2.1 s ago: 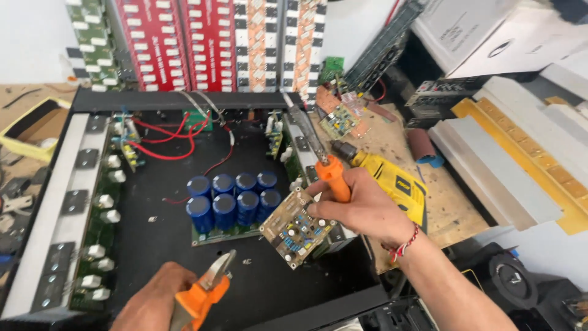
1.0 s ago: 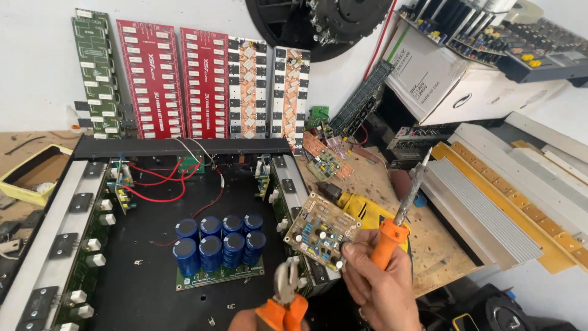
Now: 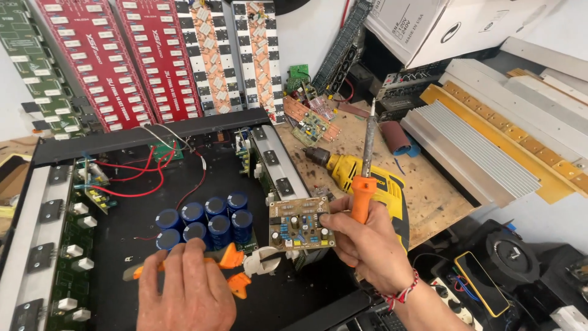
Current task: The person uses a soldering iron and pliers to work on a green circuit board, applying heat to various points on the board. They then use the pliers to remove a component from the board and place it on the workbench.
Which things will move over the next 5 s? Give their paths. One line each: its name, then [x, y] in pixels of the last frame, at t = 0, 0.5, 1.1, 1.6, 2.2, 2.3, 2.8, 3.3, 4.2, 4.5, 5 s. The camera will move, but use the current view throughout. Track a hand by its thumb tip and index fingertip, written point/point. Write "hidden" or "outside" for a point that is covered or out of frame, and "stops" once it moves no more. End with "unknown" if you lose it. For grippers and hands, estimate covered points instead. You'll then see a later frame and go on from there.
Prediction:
orange-handled soldering iron: [365, 182] [361, 186] [376, 195] [355, 173] [380, 200] [381, 220] [357, 254] [360, 257] [353, 244] [352, 234] [351, 233]
orange-handled pliers: [233, 270] [238, 269] [242, 278] [261, 280] [275, 273] [269, 268] [264, 266] [267, 268] [263, 260] stops
green circuit board with tan component side: [300, 223] [299, 228] [307, 234] [315, 233] [323, 234] [316, 233] [312, 232] [313, 233] [311, 234] stops
left hand: [208, 258]/[206, 268] [213, 259]/[210, 268] [211, 258]/[210, 259] [242, 309]/[241, 286] [255, 310]/[260, 294] [249, 304]/[249, 284] [254, 286]/[257, 288] [255, 290]/[256, 290] [249, 289]/[250, 287] [246, 283]/[248, 281] [242, 290]/[252, 288]
right hand: [323, 218]/[333, 217] [321, 221]/[331, 220] [329, 227]/[338, 225] [322, 203]/[335, 217] [380, 222]/[375, 223] [392, 235]/[379, 222] [375, 264]/[369, 237] [375, 266]/[372, 240] [373, 251]/[361, 224] [371, 240]/[355, 216] [375, 243]/[355, 214]

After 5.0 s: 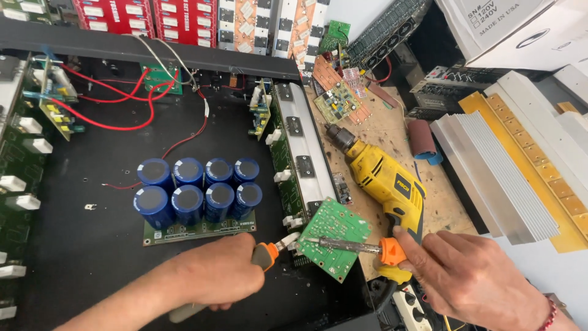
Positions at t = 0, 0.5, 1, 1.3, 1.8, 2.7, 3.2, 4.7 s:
orange-handled soldering iron: [386, 250] [419, 210] [461, 221] [458, 216] [449, 215] [392, 191] [414, 206] [366, 267]
orange-handled pliers: [266, 254] [293, 273] [302, 285] [290, 273] [285, 270] [273, 265] [247, 270] [244, 256]
green circuit board with tan component side: [333, 239] [372, 250] [378, 257] [375, 249] [371, 245] [336, 232] [302, 230] [306, 218]
left hand: [240, 289]/[248, 284] [288, 308]/[281, 288] [294, 308]/[295, 296] [298, 314]/[270, 286] [309, 307]/[259, 283] [278, 304]/[253, 277] [222, 314]/[210, 293] [211, 293]/[208, 287]
right hand: [412, 270]/[398, 229] [396, 239]/[388, 211] [410, 241]/[400, 221] [404, 233]/[400, 217] [399, 231]/[392, 217] [355, 217]/[349, 205] [379, 229]/[374, 235] [383, 281]/[379, 256]

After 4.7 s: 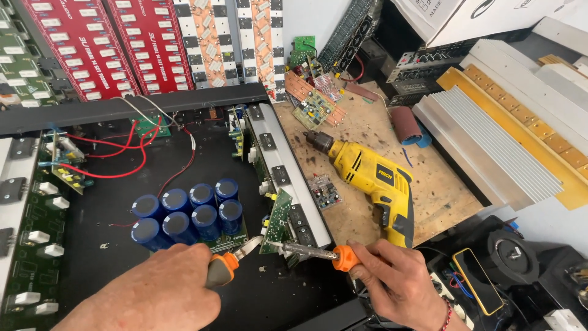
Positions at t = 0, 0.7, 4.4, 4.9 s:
orange-handled soldering iron: [340, 257] [333, 243] hidden hidden
orange-handled pliers: [225, 264] [226, 263] [239, 273] [237, 275]
left hand: [196, 298]/[198, 295] [200, 297]/[202, 293] [233, 311]/[229, 294] [232, 312]/[225, 297]
right hand: [357, 266]/[351, 244] [349, 249]/[343, 226] unknown

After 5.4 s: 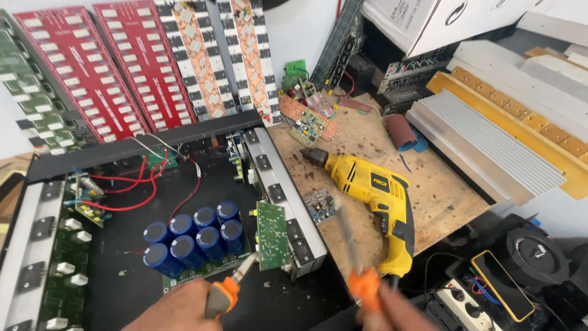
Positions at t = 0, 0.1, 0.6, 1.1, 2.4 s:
orange-handled soldering iron: [361, 278] [373, 232] [373, 200] [380, 201] [378, 198]
orange-handled pliers: [226, 292] [231, 302] [277, 308] [281, 302] [237, 281]
green circuit board with tan component side: [272, 235] [286, 241] [337, 263] [330, 264] [323, 255]
left hand: [216, 325]/[212, 316] [232, 328]/[224, 324] [277, 321]/[280, 297] [290, 321]/[267, 317] [230, 308]/[236, 293]
right hand: [373, 288]/[367, 271] [370, 262]/[369, 256] [347, 240]/[351, 223] [348, 240]/[350, 222] [337, 227]/[352, 227]

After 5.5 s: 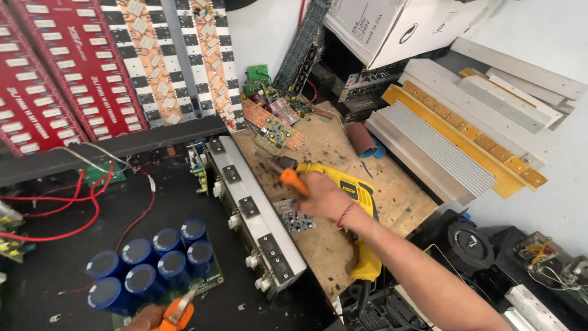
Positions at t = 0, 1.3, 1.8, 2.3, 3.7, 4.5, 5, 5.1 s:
orange-handled soldering iron: [287, 175] [301, 185] [295, 187] [298, 192] [292, 234] [343, 231] [348, 258] [351, 255]
orange-handled pliers: [176, 314] [198, 322] [197, 321] [188, 305] [196, 282] [227, 328] [227, 302] [229, 300]
blue circuit board with grey component side: [295, 217] [280, 266] [275, 269] [271, 270] [247, 300] [240, 281] [253, 307] [259, 311]
left hand: [183, 316]/[188, 316] [157, 310]/[160, 296] [156, 312]/[163, 316] outside/[160, 317] [174, 317]/[162, 286] [227, 328]/[236, 312] [242, 309]/[224, 307] [244, 305]/[231, 304]
right hand: [294, 208]/[300, 199] [289, 234]/[302, 231] [284, 238]/[298, 241] [285, 241]/[301, 243] [264, 273]/[276, 287] [345, 257]/[356, 271] [356, 283]/[353, 284] [356, 280]/[359, 289]

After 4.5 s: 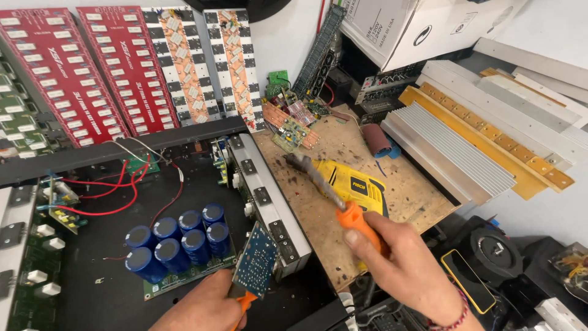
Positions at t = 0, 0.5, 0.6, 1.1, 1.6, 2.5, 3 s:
orange-handled soldering iron: [348, 213] [355, 242] [358, 238] [364, 232] [330, 233] [318, 236] [316, 221]
orange-handled pliers: [243, 298] [244, 276] [246, 272] [253, 270] [259, 259] [260, 301] [258, 305]
blue circuit board with grey component side: [256, 259] [268, 283] [272, 285] [280, 268] [309, 262] [298, 269] [285, 265]
left hand: [244, 297]/[252, 286] [257, 283]/[242, 279] [259, 278]/[247, 276] [245, 296]/[247, 289] [252, 278]/[232, 258] [277, 314]/[278, 285] [274, 309]/[272, 311]
right hand: [348, 235]/[360, 251] [361, 264]/[359, 266] [360, 260]/[365, 270] [353, 260]/[358, 249] [292, 277]/[306, 274] [292, 296]/[312, 284] [292, 292]/[302, 270]

